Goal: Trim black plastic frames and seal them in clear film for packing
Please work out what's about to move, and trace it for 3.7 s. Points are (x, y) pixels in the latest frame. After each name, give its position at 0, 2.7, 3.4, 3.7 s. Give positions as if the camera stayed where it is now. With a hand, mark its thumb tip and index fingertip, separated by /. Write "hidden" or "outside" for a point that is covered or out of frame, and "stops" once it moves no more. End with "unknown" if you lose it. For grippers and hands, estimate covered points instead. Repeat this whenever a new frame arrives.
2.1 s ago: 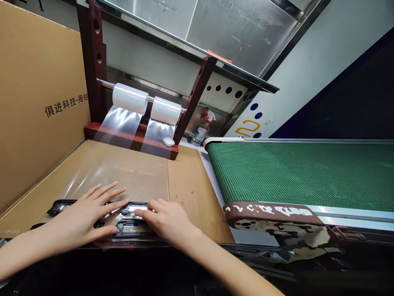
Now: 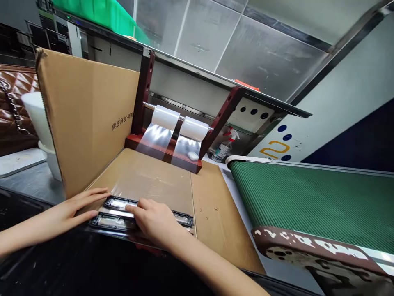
slim utility knife: (124, 208) (236, 223) (242, 240) (242, 240)
black plastic frame: (168, 234) (168, 234) (173, 240) (168, 271)
right hand: (132, 225)/(127, 207) (233, 235)/(228, 219) (187, 258)/(189, 245) outside/(193, 276)

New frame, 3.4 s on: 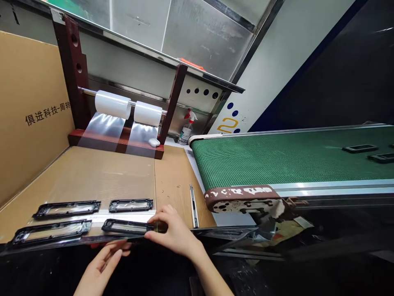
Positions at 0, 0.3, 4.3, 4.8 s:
black plastic frame: (130, 227) (127, 257) hidden hidden
left hand: (122, 249)/(126, 242) (128, 264)/(129, 251) unknown
right hand: (145, 238)/(147, 226) (149, 271)/(151, 251) outside (218, 290)/(219, 289)

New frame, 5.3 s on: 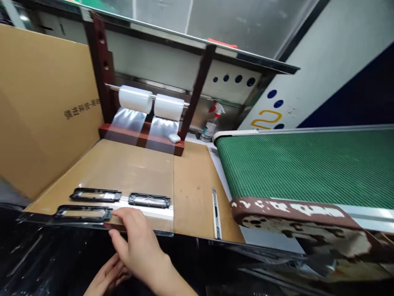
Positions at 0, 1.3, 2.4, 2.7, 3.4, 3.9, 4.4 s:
black plastic frame: (84, 214) (85, 258) (93, 256) (93, 257) (97, 257) (97, 267) (92, 268)
right hand: (111, 236)/(109, 219) (119, 279)/(118, 264) (121, 269)/(118, 259) (113, 266)/(117, 245) (119, 256)/(118, 252) (118, 265)/(118, 263) (113, 280)/(105, 274)

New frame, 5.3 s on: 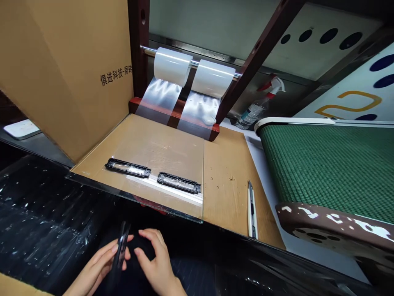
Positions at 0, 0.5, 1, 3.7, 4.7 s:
black plastic frame: (121, 251) (124, 274) (122, 269) hidden hidden
right hand: (135, 252)/(137, 236) (133, 255)/(136, 251) (142, 236)/(147, 219) (167, 223)/(170, 219) (157, 232)/(159, 229)

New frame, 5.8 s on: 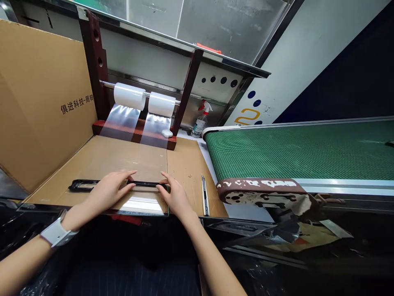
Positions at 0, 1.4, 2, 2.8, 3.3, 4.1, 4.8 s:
black plastic frame: (148, 186) (141, 187) (149, 178) (140, 189) (137, 189) (135, 190) (139, 190)
left hand: (135, 184)/(137, 173) (128, 188)/(135, 186) (120, 188)/(131, 184) (121, 192)/(132, 189) (130, 202)/(141, 193) (140, 189)/(147, 197) (138, 191)/(145, 195)
right hand: (159, 186)/(159, 173) (151, 194)/(149, 176) (158, 188)/(155, 176) (150, 196)/(145, 184) (148, 196)/(142, 185) (147, 203)/(142, 186) (150, 196)/(142, 186)

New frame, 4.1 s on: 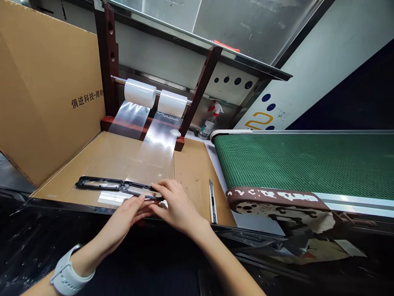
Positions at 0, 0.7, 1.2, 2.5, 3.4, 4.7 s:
black plastic frame: (143, 192) (147, 193) (145, 207) (139, 202) hidden hidden
narrower roll of clear film: (170, 114) (171, 114) (171, 114) (159, 112) stops
left hand: (149, 192)/(154, 199) (146, 194)/(152, 197) (132, 203)/(134, 215) (68, 200)/(80, 201) (97, 185)/(108, 181) (103, 193)/(106, 190)
right hand: (153, 206)/(150, 187) (158, 199)/(150, 188) (158, 213)/(151, 200) (113, 188)/(110, 171) (116, 185)/(108, 169) (119, 193)/(115, 181)

